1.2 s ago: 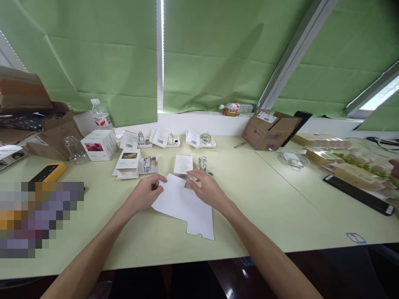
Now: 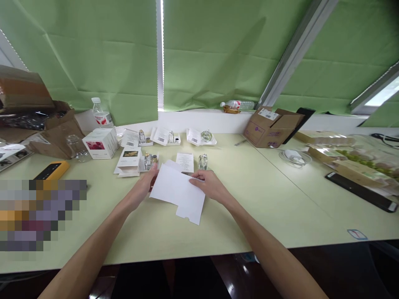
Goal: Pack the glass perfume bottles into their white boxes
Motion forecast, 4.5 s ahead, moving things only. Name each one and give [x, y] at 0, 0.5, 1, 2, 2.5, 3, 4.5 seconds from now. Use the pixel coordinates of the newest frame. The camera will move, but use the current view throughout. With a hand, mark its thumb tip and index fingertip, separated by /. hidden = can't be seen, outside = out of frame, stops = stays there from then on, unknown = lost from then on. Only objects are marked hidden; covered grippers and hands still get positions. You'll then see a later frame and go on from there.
white folded cardboard insert: [179, 190] [182, 194] [190, 199] [191, 199] [186, 191] [178, 178] [184, 174]
left hand: [158, 165]/[171, 178] [163, 170]/[179, 184] [172, 177]/[182, 187] [180, 191]/[185, 187] [175, 184]/[180, 181] [168, 174]/[173, 171] [169, 183]/[174, 174]
right hand: [192, 181]/[191, 182] [190, 181]/[187, 183] [192, 184]/[199, 186] [192, 185]/[200, 186] [195, 175]/[200, 182] [193, 174]/[190, 183] [196, 168]/[186, 172]

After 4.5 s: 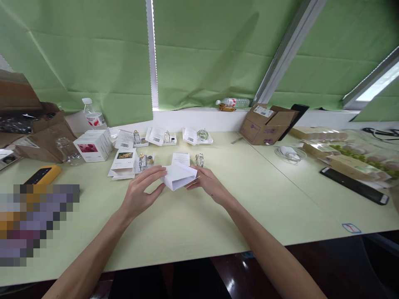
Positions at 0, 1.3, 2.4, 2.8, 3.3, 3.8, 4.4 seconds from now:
white folded cardboard insert: [179, 175] [174, 174] [168, 169] [171, 174] [164, 196] [161, 204] [146, 210]
left hand: [164, 185]/[169, 175] [165, 177]/[161, 161] [159, 173]/[160, 166] [162, 177]/[165, 168] [164, 178]/[168, 174] [164, 182]/[160, 175] [154, 188]/[154, 179]
right hand: [191, 168]/[182, 172] [188, 171]/[181, 178] [178, 193]/[178, 161] [177, 194]/[185, 156] [180, 188]/[176, 170] [183, 181]/[178, 177] [186, 181]/[180, 173]

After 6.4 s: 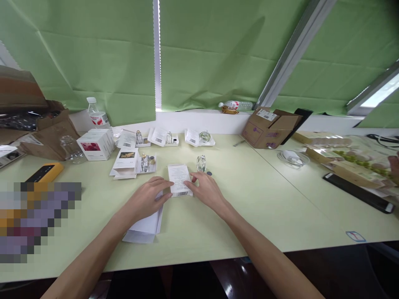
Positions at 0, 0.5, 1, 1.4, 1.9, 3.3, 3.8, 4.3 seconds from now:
white perfume box with printed text: [180, 180] [177, 180] [180, 174] [180, 172] [179, 173] [183, 169] [179, 172] [178, 174]
left hand: [170, 194]/[176, 186] [170, 193]/[175, 185] [170, 189]/[173, 178] [169, 187]/[171, 178] [165, 182]/[168, 178] [158, 178]/[159, 177] stops
right hand: [187, 182]/[190, 183] [185, 183]/[183, 180] [186, 185]/[188, 166] [188, 182]/[186, 168] [188, 183]/[186, 170] [192, 169]/[190, 170] [186, 178]/[184, 169] [185, 180]/[182, 171]

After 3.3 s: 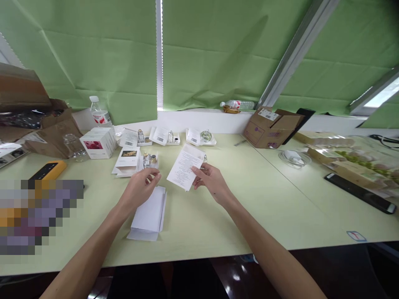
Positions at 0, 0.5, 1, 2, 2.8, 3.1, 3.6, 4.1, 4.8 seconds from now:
white folded cardboard insert: [149, 213] [149, 213] [149, 213] [149, 213] [149, 213] [150, 211] [150, 206] [152, 206] [159, 202]
left hand: [161, 176]/[161, 175] [161, 176]/[161, 175] [160, 176]/[161, 175] [159, 176]/[160, 175] [152, 180]/[146, 183] [153, 187]/[147, 190] [150, 184]/[145, 190] [151, 182]/[151, 190] [154, 179]/[155, 185]
right hand: [194, 168]/[192, 168] [188, 176]/[186, 167] [187, 178]/[184, 170] [188, 176]/[189, 163] [186, 178]/[190, 161] [187, 177]/[195, 156] [201, 166]/[201, 165] [182, 193]/[189, 205] [178, 206]/[177, 210]

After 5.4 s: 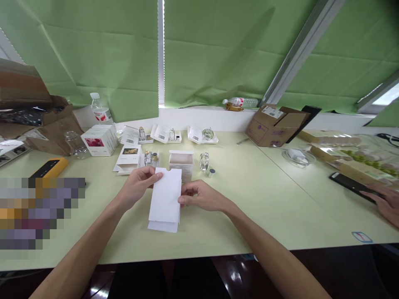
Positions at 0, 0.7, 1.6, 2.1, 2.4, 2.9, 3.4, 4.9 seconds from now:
white folded cardboard insert: [166, 199] [170, 187] [172, 191] [172, 192] [173, 192] [180, 185] [187, 172] [198, 158]
white perfume box with printed text: [183, 164] [183, 164] [183, 164] [183, 164] [183, 164] [183, 164] [175, 160] [187, 199]
left hand: [163, 174]/[155, 182] [165, 178]/[156, 185] [168, 186]/[167, 189] [155, 166]/[161, 170] [165, 170]/[167, 160] [174, 165]/[179, 158] [177, 173]/[182, 158] [183, 190]/[188, 175]
right hand: [179, 201]/[177, 203] [180, 198]/[179, 192] [179, 200]/[177, 192] [180, 199]/[177, 189] [180, 199]/[177, 189] [187, 189]/[184, 182] [194, 178]/[193, 175] [205, 162]/[204, 166]

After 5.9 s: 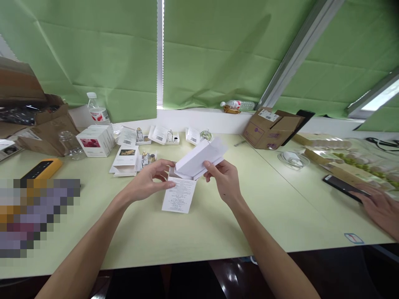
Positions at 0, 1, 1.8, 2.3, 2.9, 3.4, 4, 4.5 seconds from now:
white folded cardboard insert: [199, 159] [197, 162] [194, 161] [193, 164] [192, 165] [190, 166] [187, 169] [188, 170]
white perfume box with printed text: [179, 194] [182, 193] [182, 186] [183, 187] [183, 187] [185, 187] stops
left hand: [174, 184]/[176, 168] [179, 185]/[181, 169] [177, 179]/[175, 169] [178, 180]/[178, 168] [177, 174]/[181, 167] [178, 178]/[183, 171] stops
right hand: [206, 163]/[205, 167] [201, 169]/[202, 170] [202, 171]/[201, 165] [201, 173]/[200, 169] [199, 173]/[198, 166] [200, 172]/[198, 165] stops

